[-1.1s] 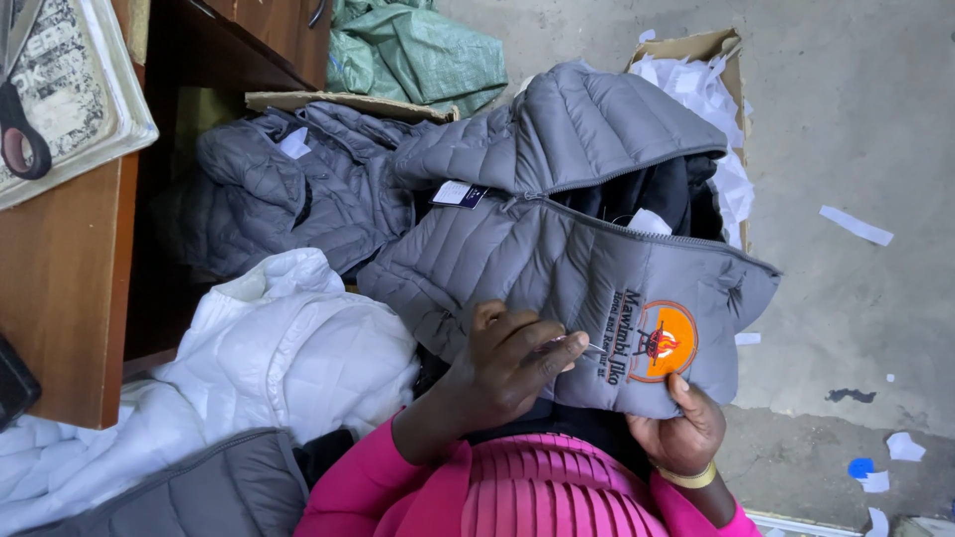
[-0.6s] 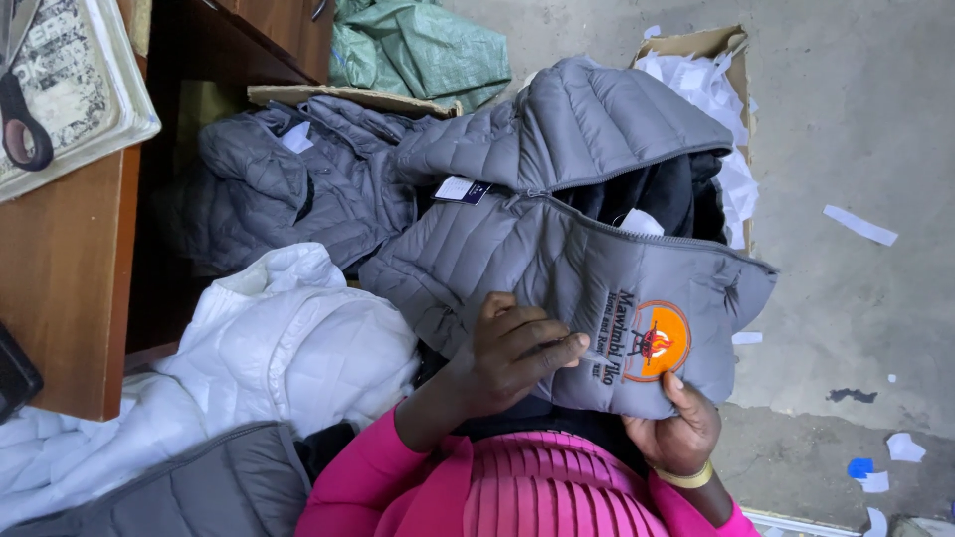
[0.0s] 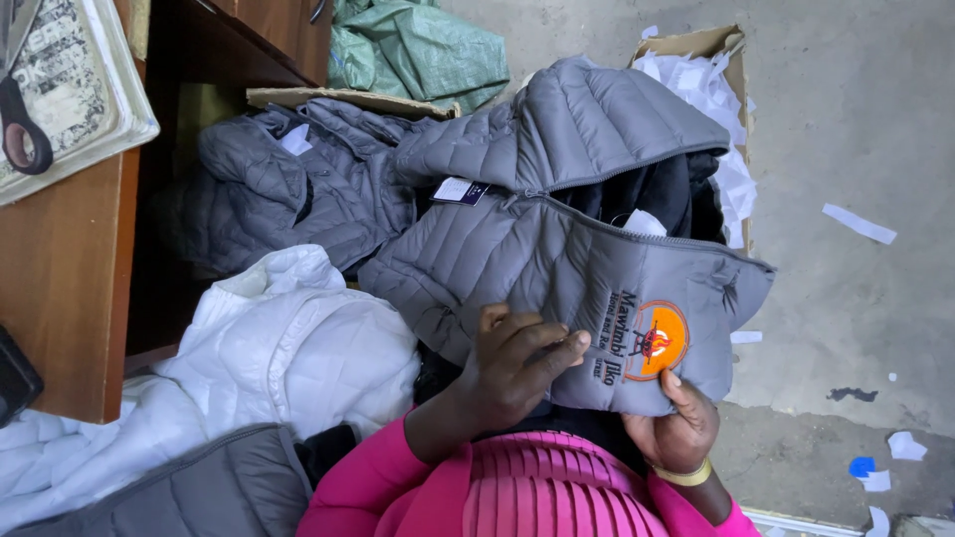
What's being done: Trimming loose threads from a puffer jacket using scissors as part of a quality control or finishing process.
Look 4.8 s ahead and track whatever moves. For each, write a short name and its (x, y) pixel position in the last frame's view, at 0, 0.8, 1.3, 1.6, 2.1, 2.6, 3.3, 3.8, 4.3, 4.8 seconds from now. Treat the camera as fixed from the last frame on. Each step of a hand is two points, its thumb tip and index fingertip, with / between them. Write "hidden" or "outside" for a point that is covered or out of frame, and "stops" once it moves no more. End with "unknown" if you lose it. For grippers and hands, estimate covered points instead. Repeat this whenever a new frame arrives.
small metal thread snips: (586, 352) (594, 381) (597, 377) (596, 375) (588, 354) (599, 366) stops
left hand: (580, 351)/(584, 339) (589, 382)/(597, 353) (586, 383)/(598, 351) (584, 380)/(598, 350) (570, 367)/(582, 337) (585, 376)/(600, 346) stops
right hand: (666, 372)/(646, 323) (704, 368)/(697, 327) (702, 377)/(698, 325) (701, 376)/(693, 324) (694, 371)/(687, 326) (625, 387)/(675, 319) (613, 351)/(649, 315) (611, 350)/(641, 326) (612, 351)/(634, 334) (613, 354)/(629, 342)

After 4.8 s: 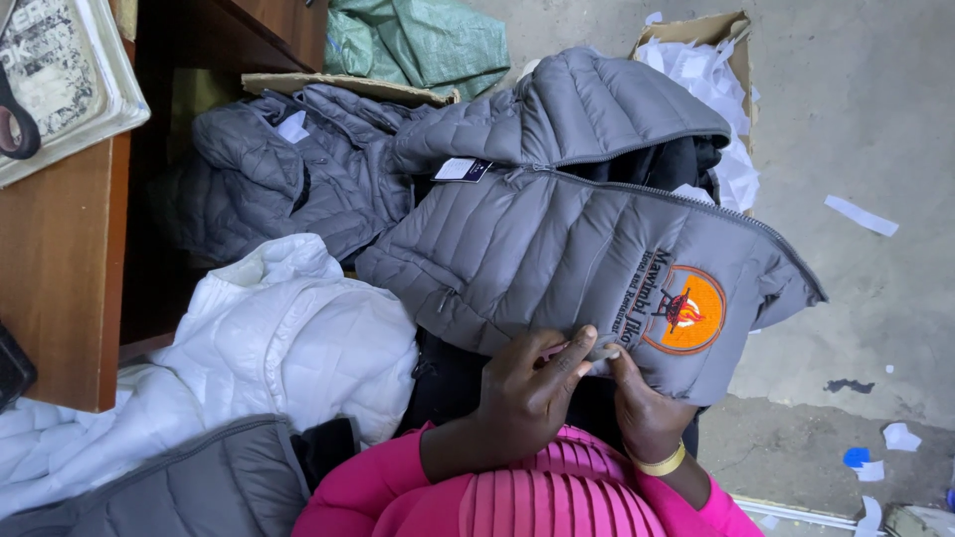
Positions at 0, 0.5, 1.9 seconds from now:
small metal thread snips: (600, 352) (599, 351) (576, 332)
left hand: (583, 361)/(588, 333) (589, 364)/(590, 334) (579, 359)/(576, 310)
right hand: (612, 347)/(629, 335) (612, 345)/(637, 324) (616, 377)/(631, 335)

